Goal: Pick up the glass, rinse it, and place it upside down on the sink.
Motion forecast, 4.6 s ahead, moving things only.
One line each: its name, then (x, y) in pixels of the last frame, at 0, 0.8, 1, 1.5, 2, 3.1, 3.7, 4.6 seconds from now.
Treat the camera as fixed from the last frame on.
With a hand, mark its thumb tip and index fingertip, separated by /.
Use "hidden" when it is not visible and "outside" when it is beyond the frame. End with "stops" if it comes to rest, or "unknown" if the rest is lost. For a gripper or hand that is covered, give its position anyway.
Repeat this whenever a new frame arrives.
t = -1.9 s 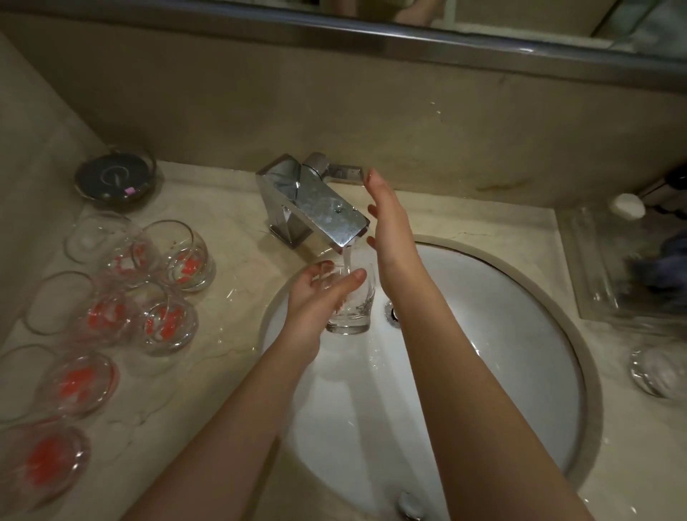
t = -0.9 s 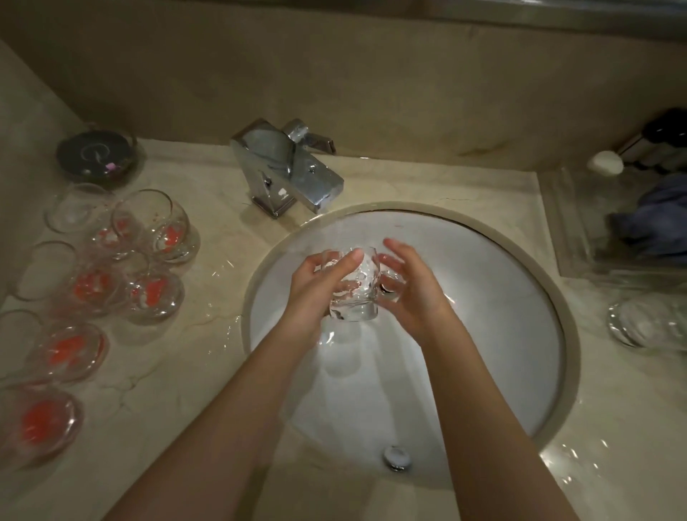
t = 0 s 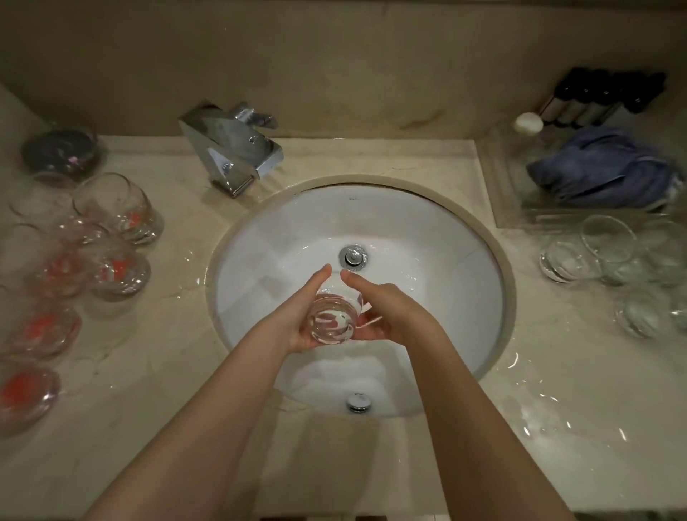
clear glass tumbler: (334, 313) (576, 308) (596, 310) (589, 303) (581, 299) (581, 312) stops
clear glass tumbler: (110, 264) (110, 264) (110, 264) (110, 264) (110, 264) (110, 264) (110, 264) (159, 260)
left hand: (335, 267)/(349, 306) (643, 355)/(652, 268) (635, 349)/(667, 278) (627, 332)/(637, 264) (625, 324)/(632, 257) (250, 262)/(252, 210) (94, 280)/(87, 212) (167, 264)/(150, 213)
right hand: (337, 275)/(346, 305) (621, 361)/(646, 275) (639, 357)/(661, 279) (631, 336)/(648, 268) (623, 326)/(638, 261) (339, 252)/(314, 206) (143, 256)/(128, 214) (147, 250)/(153, 222)

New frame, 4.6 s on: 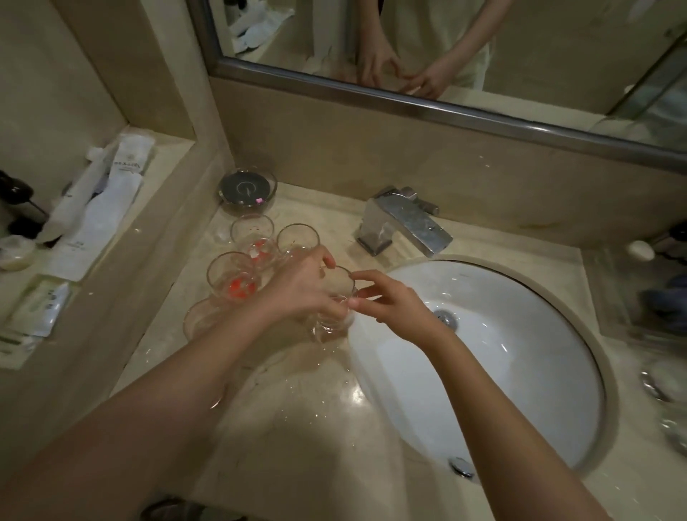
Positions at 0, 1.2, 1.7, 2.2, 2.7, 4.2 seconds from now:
clear glass tumbler: (334, 304) (416, 299) (422, 295) (421, 295) (430, 291) (438, 285)
left hand: (349, 312)/(336, 265) (423, 283)/(419, 282) (430, 284)/(426, 278) (430, 281)/(425, 274) (441, 280)/(432, 275) (437, 279)/(444, 276)
right hand: (344, 300)/(345, 276) (435, 215)/(432, 211) (433, 211)/(432, 209) (437, 207)/(435, 208) (442, 288)/(406, 299) (450, 265)/(432, 284)

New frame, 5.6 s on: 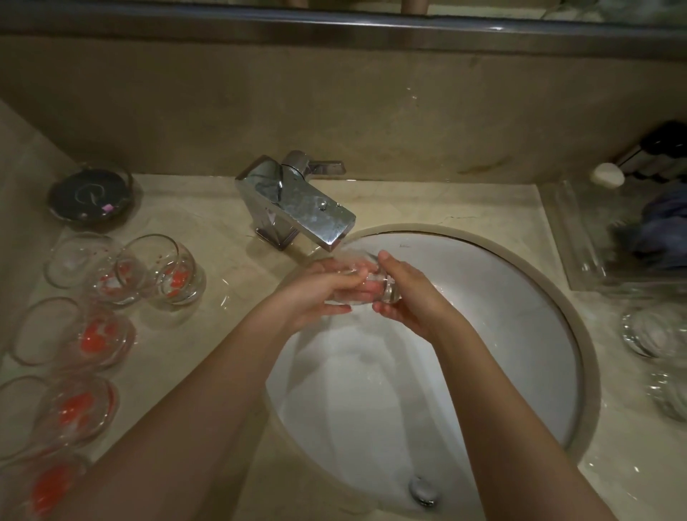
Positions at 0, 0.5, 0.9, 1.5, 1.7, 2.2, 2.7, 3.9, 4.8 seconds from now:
clear glass tumbler: (363, 279) (358, 277) (361, 287) (353, 280) (348, 281) (349, 285) (348, 287) (338, 282) (335, 292)
left hand: (370, 270)/(375, 268) (367, 263)/(374, 261) (375, 270)/(372, 263) (350, 252)/(349, 249) (347, 250)/(340, 250) (333, 255)/(340, 257) (342, 264)/(348, 266) (364, 305)/(334, 251) (360, 318)/(331, 260)
right hand: (375, 255)/(362, 271) (366, 261)/(367, 259) (385, 262)/(355, 270) (377, 249)/(340, 260) (362, 246)/(347, 265) (369, 250)/(329, 268) (346, 263)/(344, 277) (365, 230)/(359, 207) (325, 205)/(333, 174)

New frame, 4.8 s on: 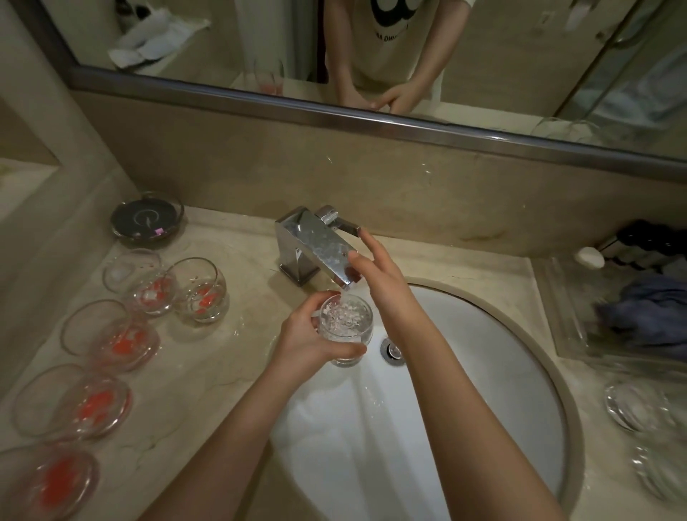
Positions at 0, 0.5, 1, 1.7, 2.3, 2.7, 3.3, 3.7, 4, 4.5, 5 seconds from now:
clear glass tumbler: (346, 327) (367, 383) (405, 417) outside outside outside outside outside outside outside hidden
left hand: (365, 352)/(345, 299) (381, 349)/(370, 368) (436, 390)/(421, 428) outside outside outside outside outside outside (432, 422)/(452, 356) (135, 372)/(167, 307)
right hand: (347, 251)/(355, 227) (385, 350)/(379, 373) (437, 393)/(427, 429) outside outside outside outside outside outside (553, 455)/(531, 372) (230, 384)/(218, 322)

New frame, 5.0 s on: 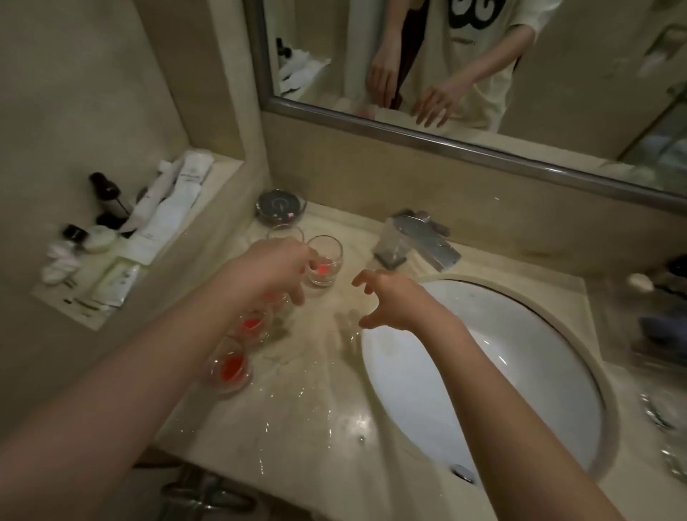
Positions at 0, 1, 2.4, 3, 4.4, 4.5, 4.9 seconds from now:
clear glass tumbler: (323, 261) (329, 260) (420, 306) (427, 306) (447, 299) stops
left hand: (301, 302)/(318, 265) (334, 274)/(329, 242) (431, 302)/(423, 286) (437, 299)/(428, 284) (450, 293)/(455, 293) (454, 294)/(460, 293) (450, 298)/(453, 294)
right hand: (362, 320)/(352, 279) (327, 268)/(334, 238) (446, 224)/(441, 219) (454, 281)/(438, 298) (458, 287)/(443, 296) (460, 283)/(442, 304) (452, 280)/(437, 302)

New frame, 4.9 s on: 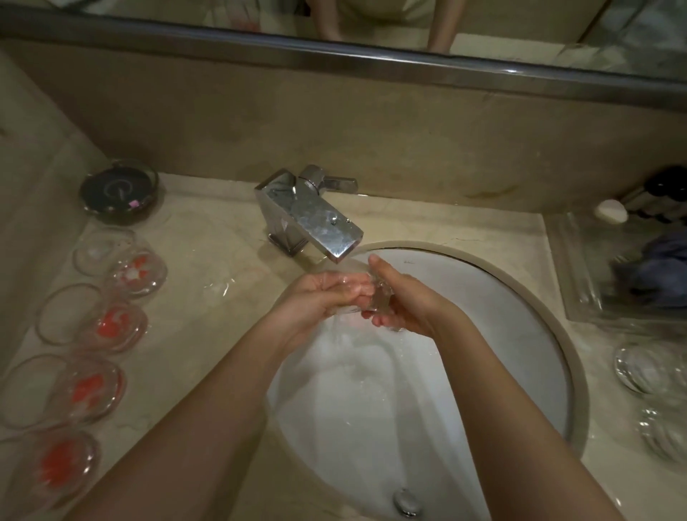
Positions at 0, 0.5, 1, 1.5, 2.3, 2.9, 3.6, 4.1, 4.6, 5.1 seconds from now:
clear glass tumbler: (360, 288) (353, 284) (361, 284) (352, 285) (353, 290) (339, 295) (348, 299) (352, 301) (346, 304) (351, 309)
left hand: (363, 289)/(370, 279) (349, 272)/(360, 271) (360, 273)/(363, 269) (351, 273)/(354, 271) (355, 273)/(344, 271) (341, 262)/(323, 266) (335, 272)/(331, 270) (337, 272)/(337, 274) (347, 279)/(351, 289) (361, 284)/(348, 287)
right hand: (365, 260)/(351, 293) (366, 289)/(357, 269) (360, 258)/(344, 277) (353, 287)/(347, 269) (364, 264)/(344, 285) (362, 274)/(334, 295) (350, 262)/(336, 289) (358, 267)/(334, 291) (359, 264)/(360, 286) (344, 186)/(354, 172)

